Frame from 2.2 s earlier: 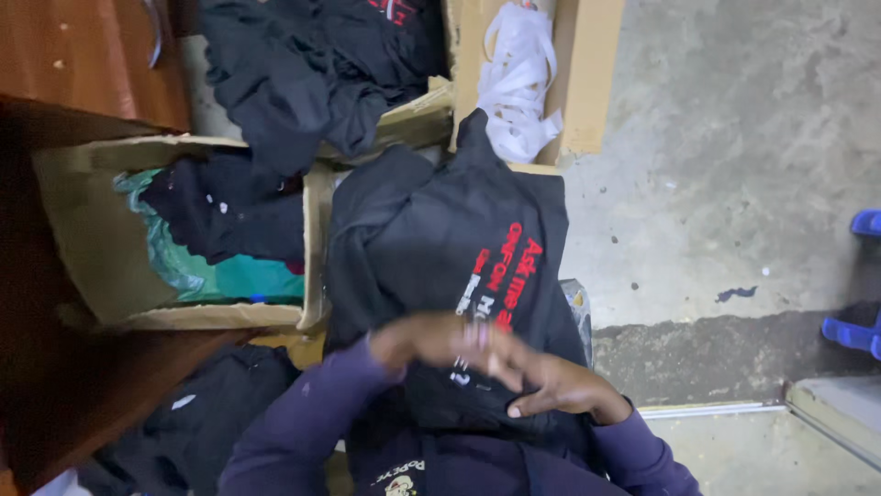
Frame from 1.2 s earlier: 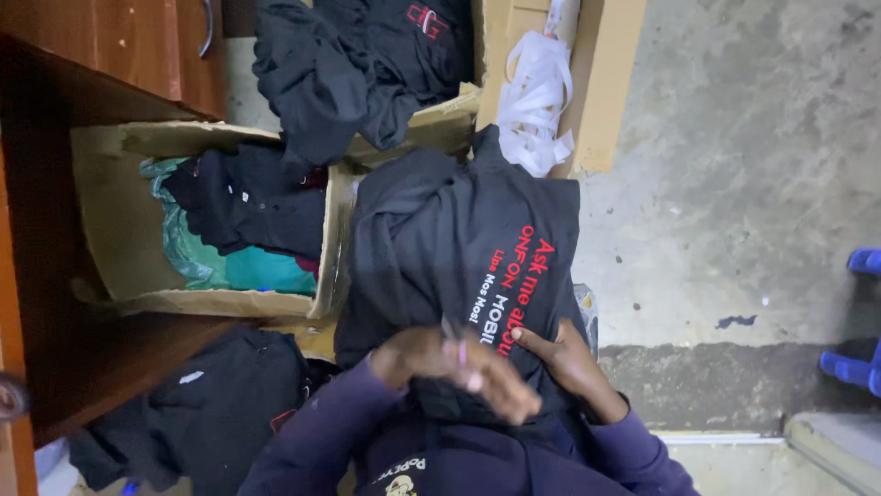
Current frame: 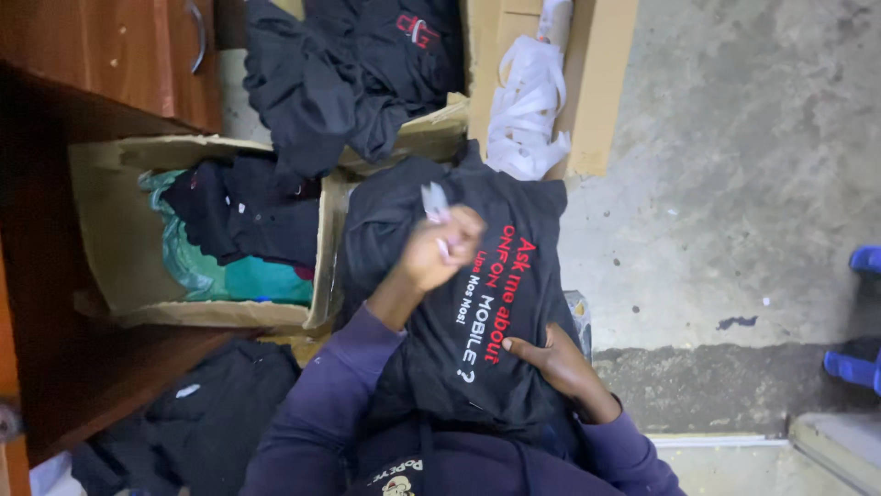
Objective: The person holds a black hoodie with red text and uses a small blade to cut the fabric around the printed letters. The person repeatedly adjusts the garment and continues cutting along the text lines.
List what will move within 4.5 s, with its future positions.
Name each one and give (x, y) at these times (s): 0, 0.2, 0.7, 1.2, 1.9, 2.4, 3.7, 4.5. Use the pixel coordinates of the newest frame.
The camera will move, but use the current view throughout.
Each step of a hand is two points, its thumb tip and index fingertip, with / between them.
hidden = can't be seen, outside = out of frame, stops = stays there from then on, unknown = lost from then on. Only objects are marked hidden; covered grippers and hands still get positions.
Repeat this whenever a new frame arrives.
black shirt with red and white lettering: (314, 96) (314, 96) (314, 88) (426, 204) (433, 226) (429, 179) (421, 234) (430, 245)
small thread snips: (436, 207) (478, 279) hidden hidden (279, 280) hidden (450, 372) (477, 368)
left hand: (471, 236)/(465, 241) (492, 289)/(510, 302) (292, 139)/(307, 130) (469, 323)/(501, 285) (312, 270)/(318, 269) (397, 329)/(402, 293) (443, 376)/(465, 360) (473, 368)/(496, 351)
right hand: (501, 341)/(500, 338) (502, 342)/(502, 331) (530, 340)/(526, 332) (477, 322)/(482, 279) (560, 291)/(596, 244) (524, 197)/(512, 176) (493, 284)/(493, 263) (529, 276)/(506, 264)

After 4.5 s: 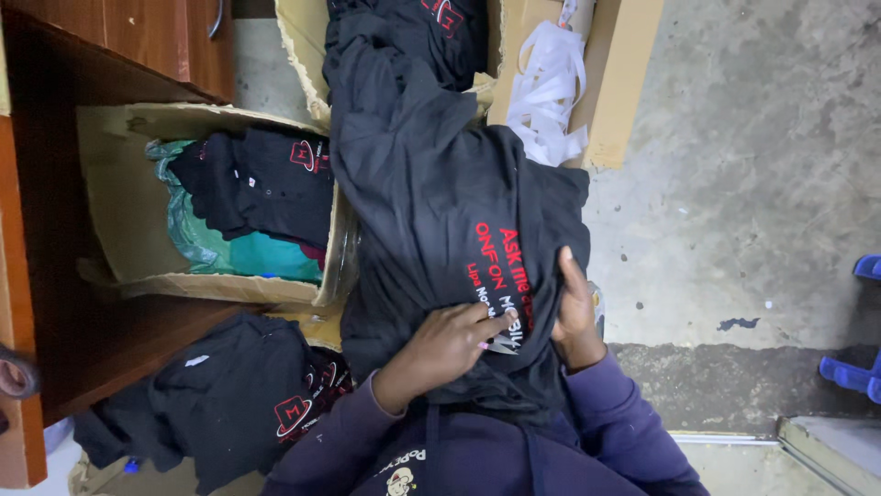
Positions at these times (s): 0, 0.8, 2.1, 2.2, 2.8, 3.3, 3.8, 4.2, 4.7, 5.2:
small thread snips: (496, 346) (489, 275) (493, 268) (495, 266) (478, 270) (484, 270) (487, 271) (488, 269) (487, 264) (483, 281)
left hand: (492, 346)/(515, 329) (489, 299)/(486, 268) (493, 287)/(492, 263) (492, 286)/(493, 264) (477, 290)/(477, 265) (480, 289)/(480, 265) (483, 290)/(484, 266) (482, 287)/(484, 267) (481, 282)/(483, 262) (478, 300)/(479, 276)
right hand: (554, 256)/(529, 244) (530, 256)/(534, 232) (530, 259)/(525, 242) (529, 262)/(524, 244) (519, 278)/(517, 252) (519, 281)/(517, 252) (521, 281)/(515, 257) (523, 273)/(516, 251) (523, 274)/(519, 250) (523, 266)/(520, 253)

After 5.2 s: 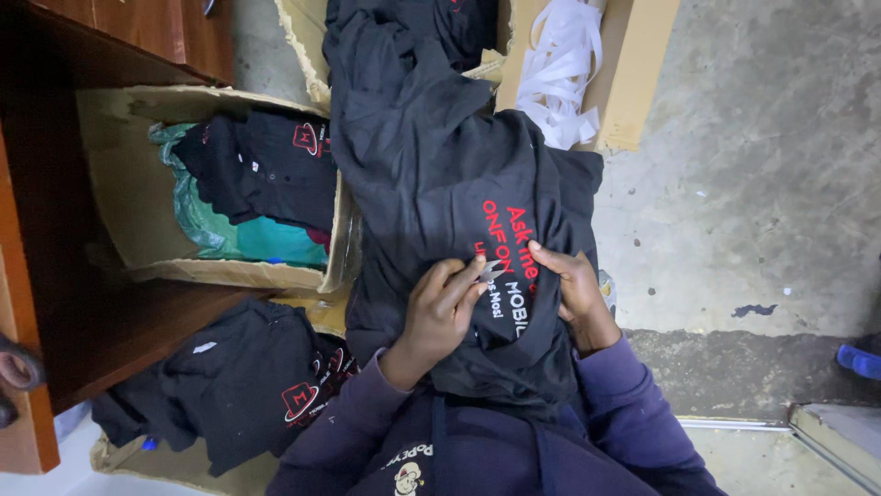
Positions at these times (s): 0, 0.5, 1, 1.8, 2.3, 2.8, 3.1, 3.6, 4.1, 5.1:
small thread snips: (489, 273) (492, 272) (492, 273) (491, 266) (478, 251) (478, 251) (478, 251) (477, 252) (477, 252) (479, 243)
left hand: (484, 292)/(484, 268) (489, 292)/(490, 269) (488, 293)/(491, 270) (484, 282)/(487, 262) (473, 271)/(475, 246) (471, 272)/(476, 248) (471, 273)/(476, 247) (469, 273)/(472, 248) (469, 272)/(475, 249) (471, 263)/(474, 242)
right hand: (532, 256)/(528, 241) (534, 257)/(530, 244) (537, 256)/(530, 243) (525, 266)/(523, 239) (528, 286)/(521, 251) stops

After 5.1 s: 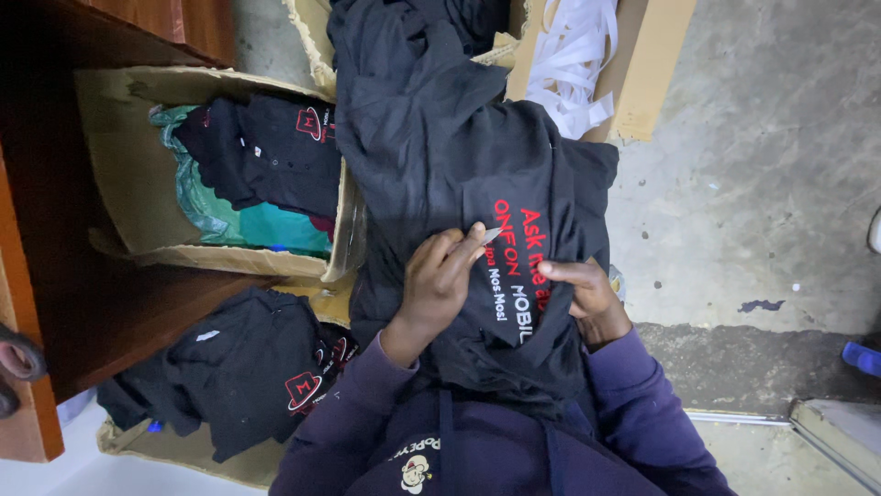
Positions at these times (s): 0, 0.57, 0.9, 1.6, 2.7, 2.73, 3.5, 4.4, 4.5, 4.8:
small thread snips: (489, 237) (494, 338) (466, 264) (494, 279) stops
left hand: (480, 258)/(484, 236) (514, 358)/(526, 321) (482, 278)/(482, 235) (494, 303)/(494, 277) stops
right hand: (542, 280)/(531, 248) (561, 239)/(533, 238) (509, 339)/(496, 290) (530, 289)/(537, 262) (533, 286)/(534, 268) stops

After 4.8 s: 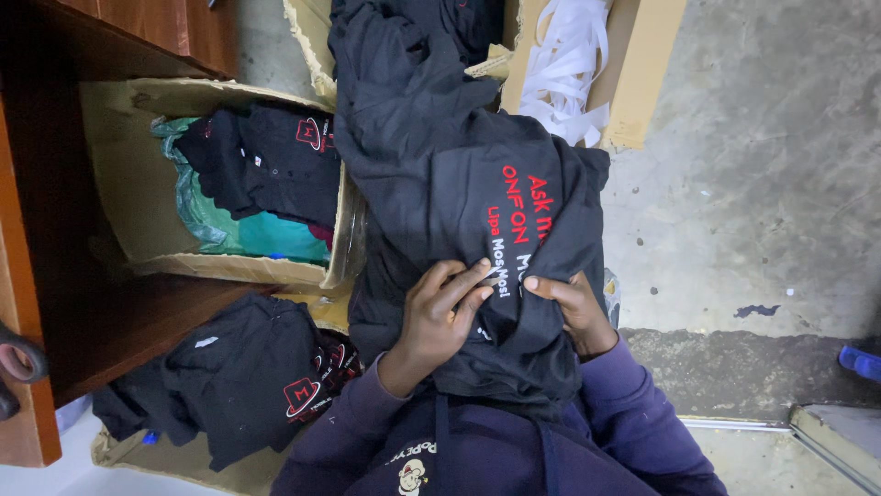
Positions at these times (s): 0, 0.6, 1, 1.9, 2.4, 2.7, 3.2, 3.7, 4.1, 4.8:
small thread snips: (489, 276) (486, 279) (531, 357) (540, 382) (430, 267) (514, 273) (515, 274) (513, 272) (517, 274) (520, 284)
left hand: (489, 297)/(491, 273) (486, 290)/(491, 274) (540, 374)/(546, 322) (531, 389)/(544, 368) (452, 287)/(434, 239) (512, 299)/(510, 257) (513, 299)/(512, 269) (512, 296)/(511, 267) (514, 295)/(516, 270) (512, 305)/(516, 279)
right hand: (524, 287)/(523, 266) (526, 290)/(526, 275) (576, 278)/(552, 255) (545, 281)/(538, 252) (555, 263)/(542, 247) (551, 255)/(553, 232) (549, 254)/(550, 235) (549, 252)/(550, 234) (550, 254)/(548, 235) (555, 258)/(560, 238)

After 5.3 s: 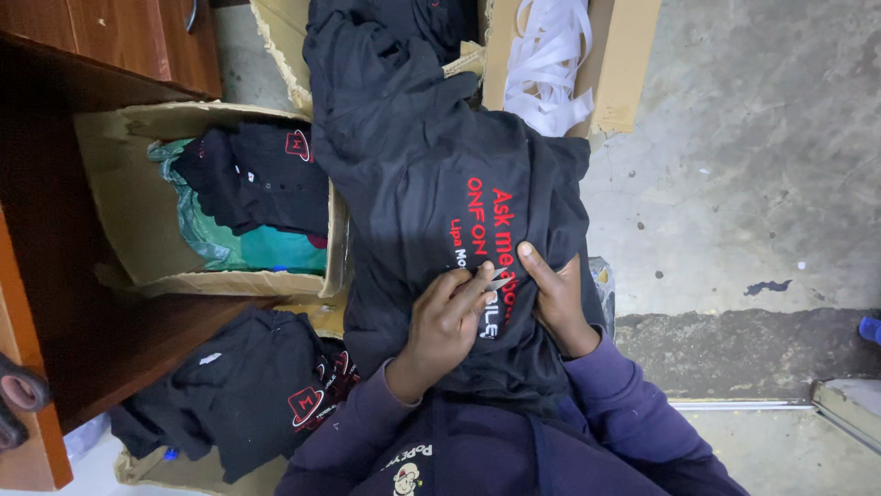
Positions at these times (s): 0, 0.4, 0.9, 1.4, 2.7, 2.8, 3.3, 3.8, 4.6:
small thread snips: (498, 280) (493, 277) (491, 277) (493, 278) (462, 292) (464, 351) (416, 261) (368, 245) (470, 305)
left hand: (491, 300)/(494, 275) (487, 299)/(492, 276) (486, 297)/(491, 273) (489, 298)/(493, 275) (487, 315)/(479, 271) (503, 364)/(491, 309) (449, 262)/(433, 237) (391, 224)/(384, 225) (469, 334)/(460, 306)
right hand: (529, 247)/(537, 223) (526, 246)/(535, 220) (525, 245)/(536, 219) (525, 245)/(535, 219) (533, 262)/(528, 228) (523, 286)/(513, 248) (531, 291)/(507, 257) (539, 241)/(541, 220) (501, 280)/(500, 238)

